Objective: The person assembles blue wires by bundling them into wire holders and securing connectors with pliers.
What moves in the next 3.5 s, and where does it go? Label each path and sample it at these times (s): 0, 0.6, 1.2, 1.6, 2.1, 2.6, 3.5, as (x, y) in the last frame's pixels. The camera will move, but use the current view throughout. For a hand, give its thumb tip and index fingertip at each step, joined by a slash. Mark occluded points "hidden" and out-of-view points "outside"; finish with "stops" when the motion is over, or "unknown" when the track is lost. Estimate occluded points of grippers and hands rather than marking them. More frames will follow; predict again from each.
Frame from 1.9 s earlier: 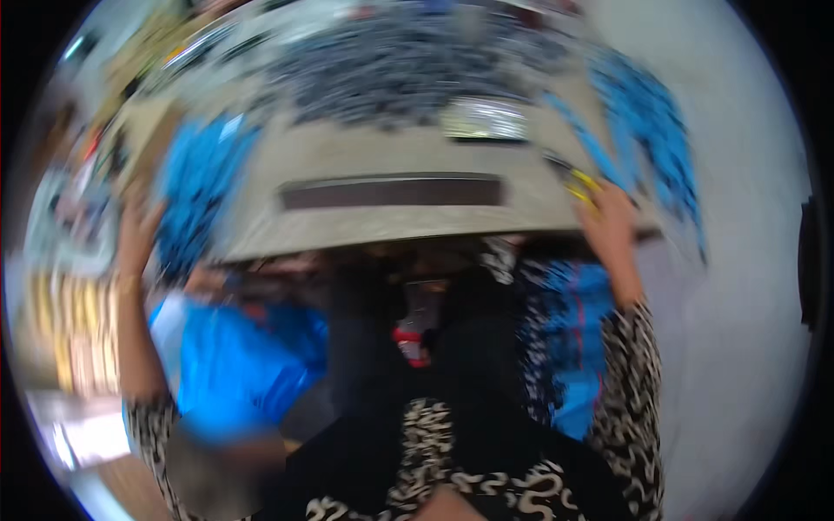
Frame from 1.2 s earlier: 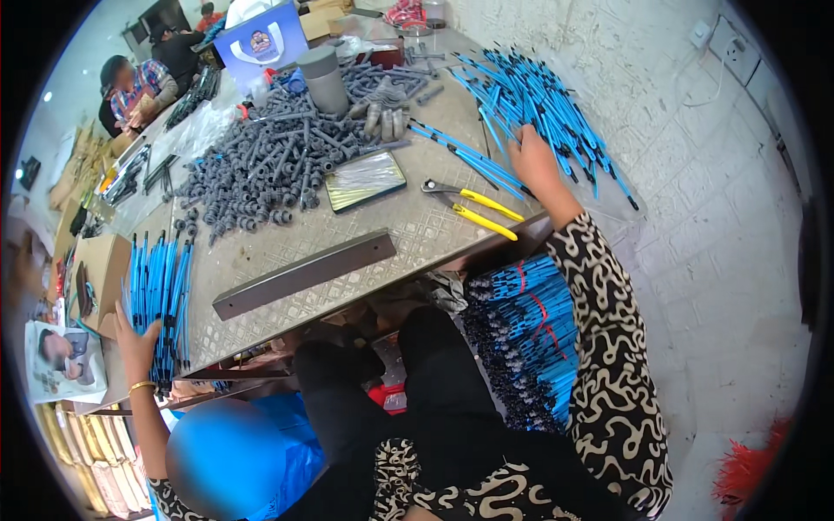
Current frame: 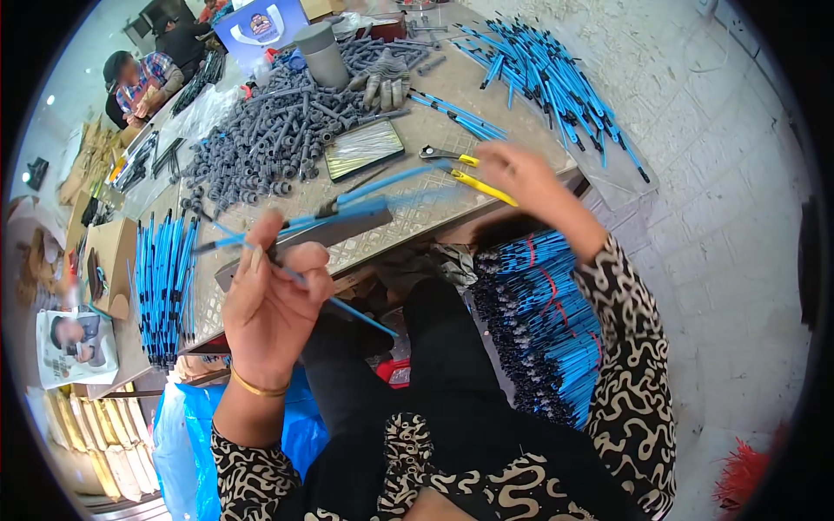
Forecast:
bundle of blue ribs with black connectors: (306, 284) (318, 242) (326, 269) (336, 285) (305, 259) (332, 246) (325, 271)
blue folding rib: (459, 117) (426, 129) (395, 215) hidden hidden hidden hidden
blue folding rib: hidden hidden hidden hidden (494, 43) (369, 229) hidden
left hand: (250, 252)/(283, 219) (299, 207)/(308, 183) (287, 221)/(329, 241) (282, 262)/(307, 240) (280, 224)/(293, 198) (309, 197)/(301, 182) (293, 256)/(304, 215)
right hand: (488, 172)/(482, 157) (488, 215)/(496, 216) (500, 227)/(499, 219) (590, 102)/(596, 105) (508, 103)/(505, 114) (426, 288)/(412, 290) (580, 90)/(585, 89)

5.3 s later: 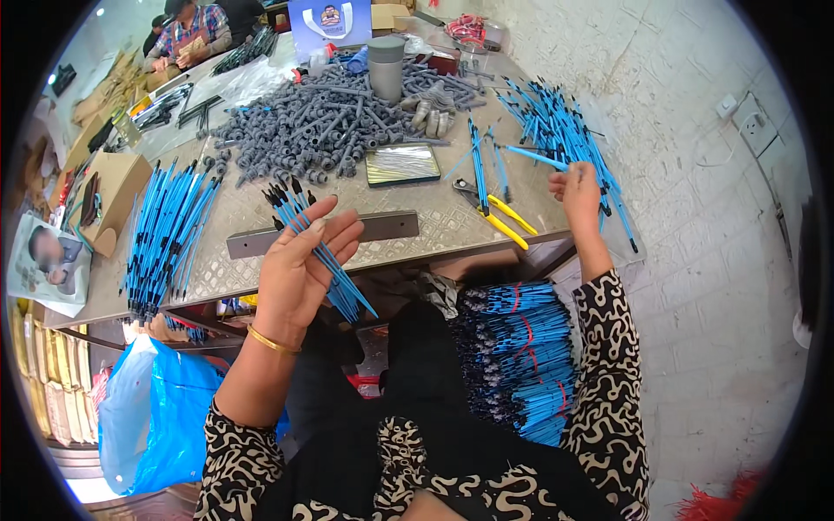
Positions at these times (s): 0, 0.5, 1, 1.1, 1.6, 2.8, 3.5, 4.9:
bundle of blue ribs with black connectors: (319, 254) (312, 253) (387, 251) (394, 265) (355, 269) (322, 307) (354, 266) (331, 293)
blue folding rib: (528, 154) (498, 134) (460, 246) (449, 261) (394, 245) hidden hidden hidden
blue folding rib: (478, 167) (478, 167) (478, 167) (478, 167) (478, 167) (486, 147) (449, 251) hidden
left hand: (319, 224)/(334, 204) (307, 210)/(319, 190) (381, 199)/(400, 191) (398, 228)/(414, 213) (328, 196)/(322, 190) (341, 303)/(352, 299) (326, 225)/(328, 215) (326, 286)/(344, 258)
right hand: (566, 167)/(566, 170) (622, 153)/(612, 148) (525, 150)/(510, 148) (512, 151)/(495, 149) (427, 330)/(436, 270) (493, 173)/(502, 178) (490, 262)/(496, 259) (511, 131)/(518, 132)

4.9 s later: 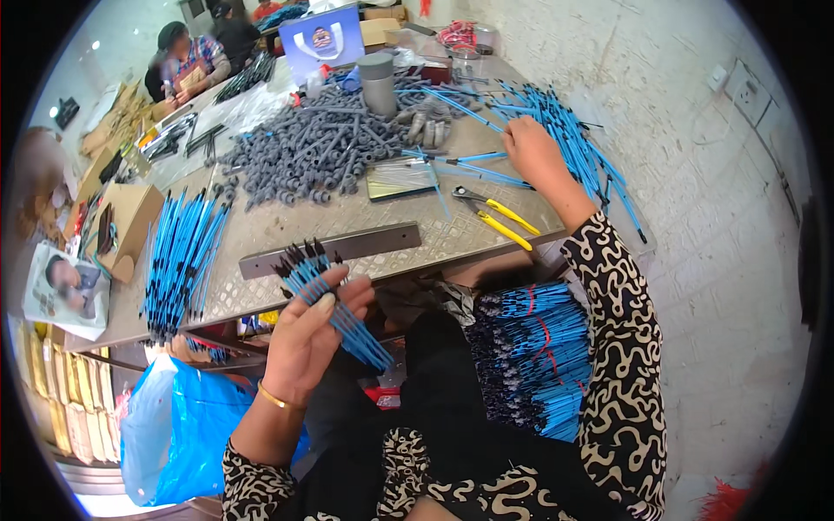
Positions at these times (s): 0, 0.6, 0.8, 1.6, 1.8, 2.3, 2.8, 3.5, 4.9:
bundle of blue ribs with black connectors: (334, 306) (316, 296) (311, 295) (286, 330) (278, 300) (259, 301) (267, 293) (253, 341) (280, 396)
blue folding rib: (467, 111) (350, 247) (347, 256) hidden hidden hidden hidden hidden hidden
blue folding rib: (480, 171) (480, 171) (480, 171) (470, 156) (451, 148) (309, 269) hidden hidden hidden
left hand: (327, 300)/(346, 272) (306, 264)/(308, 249) (295, 261)/(287, 245) (298, 346)/(313, 330) (297, 306)/(304, 285) (273, 281)/(257, 256) (235, 261)/(241, 255) (241, 382)/(244, 365) (271, 419)/(323, 417)
right hand: (504, 134)/(511, 134) (435, 324)/(430, 319) (422, 323)/(422, 315) (508, 179)/(514, 177) (491, 217)/(496, 219) (361, 349)/(362, 341) (362, 355)/(355, 346) (360, 374)/(355, 360) (313, 408)/(282, 355)

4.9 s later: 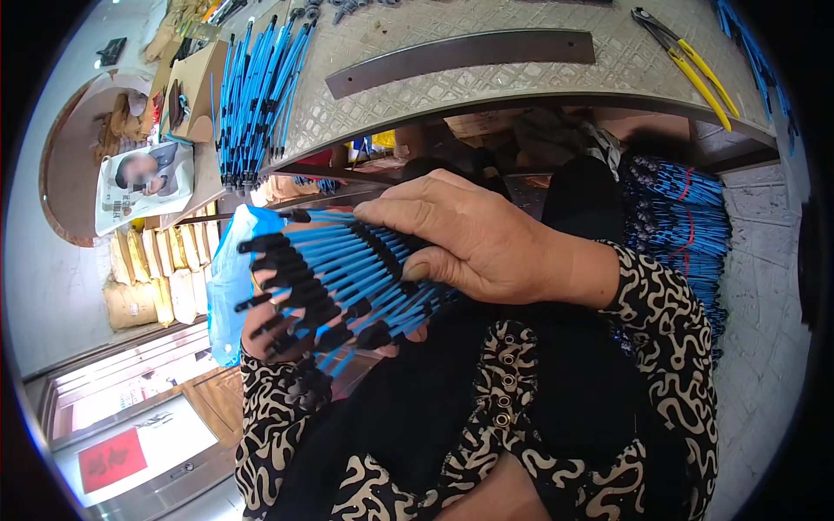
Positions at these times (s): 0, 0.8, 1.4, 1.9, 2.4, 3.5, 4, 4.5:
bundle of blue ribs with black connectors: (352, 280) (319, 266) (347, 117) (403, 111) (411, 101) (418, 100) (414, 98) (422, 105)
thin metal wire: hidden hidden hidden hidden hidden (423, 39) (406, 60) (403, 72)
left hand: (327, 330)/(416, 326) (279, 273)/(385, 290) (286, 166)/(384, 136) (418, 173)/(444, 110) (432, 127)/(447, 98) (443, 108)/(452, 88) (453, 118)/(465, 102) (459, 127)/(473, 107)
right hand: (406, 294)/(368, 204) (468, 290)/(439, 196) (456, 13)/(404, 47) (549, 28)/(538, 15) outside (459, 52)/(423, 35) (444, 71)/(405, 49) (442, 79)/(403, 59)

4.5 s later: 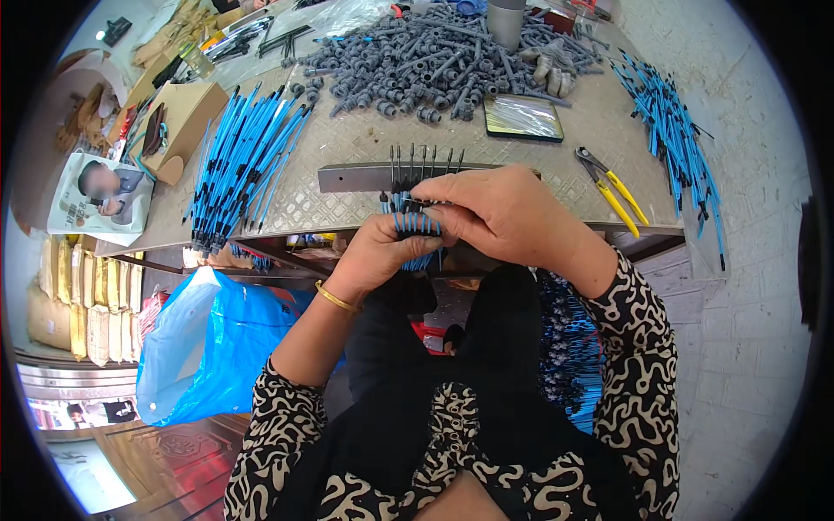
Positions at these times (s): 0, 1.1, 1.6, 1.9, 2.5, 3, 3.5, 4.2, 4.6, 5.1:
thin metal wire: (420, 201) (403, 205) (411, 199) (411, 195) (399, 187) (410, 202) (428, 220) (439, 248) stops
thin metal wire: hidden hidden hidden hidden hidden (448, 185) (441, 189) (436, 202) (429, 205) (426, 209)
left hand: (435, 243)/(447, 228) (437, 248)/(443, 237) (430, 239)/(439, 227) (428, 236)/(437, 222) (428, 234)/(438, 222) (428, 238)/(441, 228) (437, 247)/(449, 235) (435, 261)/(446, 248) (438, 264)/(451, 253) (436, 266)/(447, 255)
right hand: (446, 213)/(422, 191) (414, 222)/(407, 205) (516, 111)/(519, 106) (521, 111)/(524, 108) (498, 152)/(489, 143) (476, 192)/(460, 181) (455, 209)/(444, 184) (443, 217)/(429, 195) (444, 218)/(433, 203) (441, 218)/(428, 202)

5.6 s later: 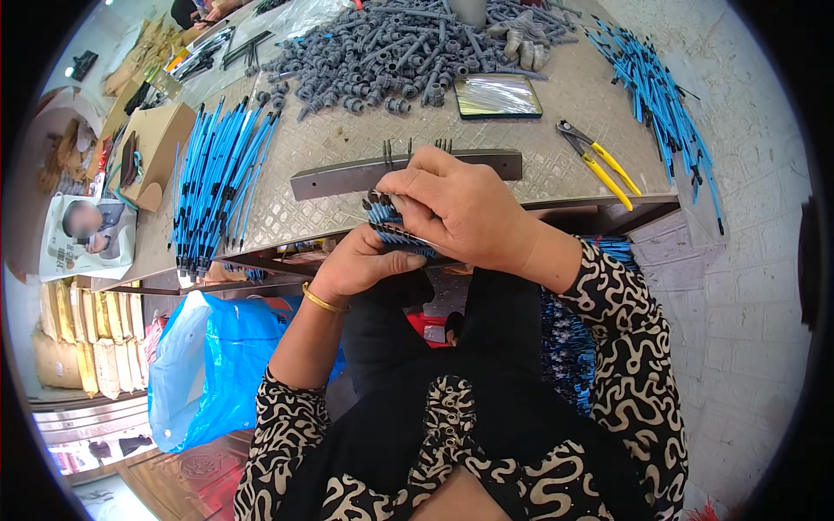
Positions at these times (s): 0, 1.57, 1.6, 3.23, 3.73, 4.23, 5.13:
thin metal wire: (410, 237) hidden hidden hidden (387, 205) (386, 199) hidden
thin metal wire: hidden hidden hidden hidden (384, 189) (393, 174) hidden
thin metal wire: hidden hidden hidden hidden hidden (473, 143) (436, 141)
left hand: (421, 263)/(430, 243) (418, 242)/(431, 230) (418, 241)/(431, 228) unknown
right hand: (410, 204)/(387, 186) (351, 183)/(354, 173) (358, 180)/(361, 170) (499, 91)/(504, 87) (493, 119)/(492, 114) (480, 149)/(474, 139) (448, 144)/(443, 137)

